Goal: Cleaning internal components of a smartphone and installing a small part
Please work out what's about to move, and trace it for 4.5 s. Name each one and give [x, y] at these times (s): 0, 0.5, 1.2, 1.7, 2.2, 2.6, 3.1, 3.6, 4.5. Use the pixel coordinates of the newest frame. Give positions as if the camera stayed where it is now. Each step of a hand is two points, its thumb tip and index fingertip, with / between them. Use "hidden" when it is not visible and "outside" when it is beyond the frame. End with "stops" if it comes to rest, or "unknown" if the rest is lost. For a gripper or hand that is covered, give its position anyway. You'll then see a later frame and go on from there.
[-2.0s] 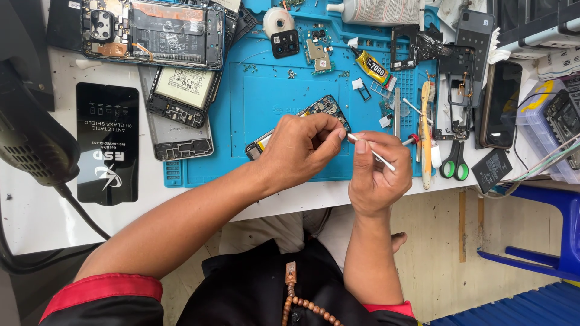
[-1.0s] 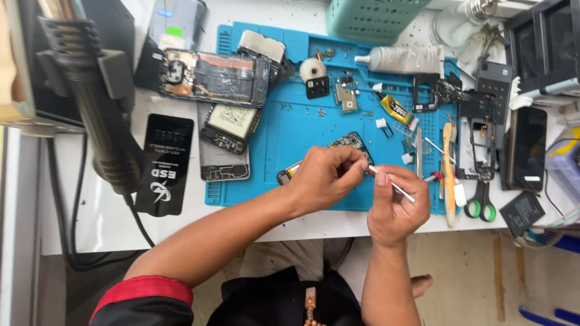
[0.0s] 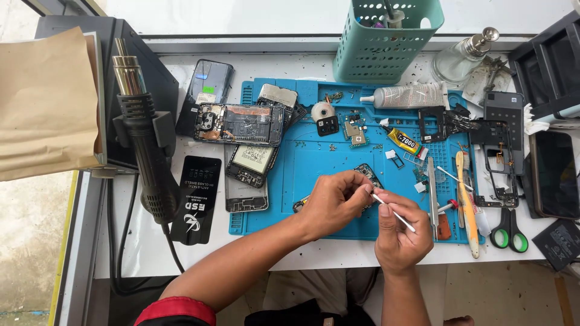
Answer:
white cotton swab: [394, 213] [401, 211] [400, 212] [400, 211] [407, 211] [401, 212] [396, 212] stops
left hand: [368, 186]/[372, 193] [374, 190]/[378, 183] [377, 193]/[377, 194] [375, 195]/[379, 195] [373, 197]/[378, 199] [369, 198]/[376, 198] stops
right hand: [383, 208]/[390, 206] [391, 205]/[399, 204] [390, 203]/[394, 206] [391, 203]/[394, 206] [402, 204]/[403, 206] [394, 204]/[397, 207] [386, 203]/[391, 208] [390, 204]/[395, 211] [392, 205]/[395, 211]

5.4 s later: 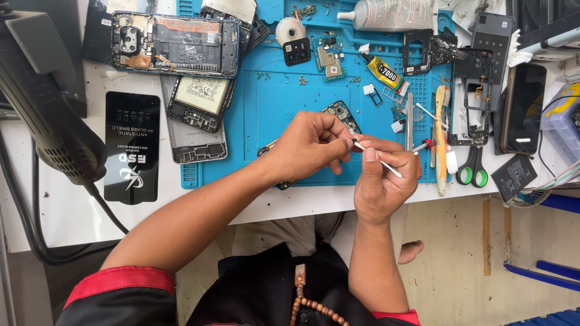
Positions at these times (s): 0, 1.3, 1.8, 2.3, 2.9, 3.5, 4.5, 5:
white cotton swab: [378, 159] [375, 157] [377, 160] [377, 157] [378, 165] [393, 177] [378, 169] [372, 165]
tiny black phone component: [353, 140] [352, 137] [352, 140] [353, 139] [353, 143] [358, 154] [355, 149] [353, 145]
right hand: [372, 149]/[376, 157] [370, 147]/[374, 154] [372, 148]/[375, 156] [374, 148]/[376, 154] [373, 157]/[377, 163] [393, 172]/[397, 178] [372, 162]/[379, 168] [366, 158]/[372, 165]

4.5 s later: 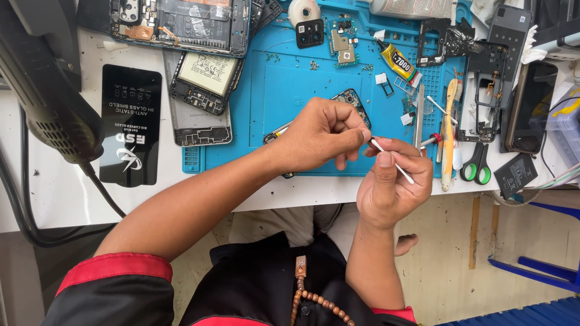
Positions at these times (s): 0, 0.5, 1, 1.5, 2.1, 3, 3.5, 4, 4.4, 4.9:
right hand: [387, 154]/[393, 160] [379, 150]/[385, 157] [390, 151]/[393, 156] [387, 148]/[390, 153] [379, 150]/[385, 157] [387, 146]/[392, 149] [380, 145]/[385, 152] [383, 143]/[384, 152] [384, 145]/[384, 155] [382, 146]/[381, 156]

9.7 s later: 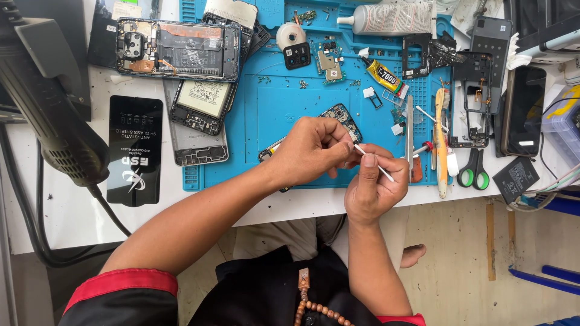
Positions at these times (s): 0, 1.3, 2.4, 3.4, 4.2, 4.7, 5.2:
white cotton swab: [374, 164] [434, 182] [411, 134] [364, 130] stops
tiny black phone component: [354, 143] [346, 133] [351, 133] [364, 164] [353, 128] [348, 129] [344, 127]
left hand: [352, 149]/[353, 153] [341, 133]/[340, 145] [349, 129]/[352, 137] [360, 163]/[351, 179] [333, 120]/[340, 116] [329, 120]/[335, 119] [327, 121]/[334, 121]
right hand: [374, 156]/[374, 163] [410, 170]/[418, 175] [404, 138]/[413, 120] [373, 164]/[370, 159] [362, 128]/[358, 133] [351, 135]/[352, 127] [350, 126]/[349, 128]

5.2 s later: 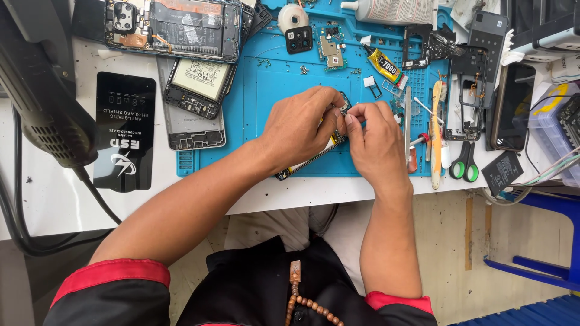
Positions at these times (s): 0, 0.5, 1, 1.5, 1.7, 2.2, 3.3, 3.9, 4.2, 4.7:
left hand: [331, 107]/[338, 107] [332, 109]/[336, 109] [332, 125]/[336, 117] stops
right hand: [352, 113]/[350, 115] [355, 108]/[353, 110] [365, 110]/[354, 105] [365, 116]/[352, 107] [366, 116]/[354, 105] [366, 118]/[352, 107] [365, 123]/[349, 113] [359, 126]/[347, 116] [373, 125]/[354, 112] [361, 126]/[347, 114]

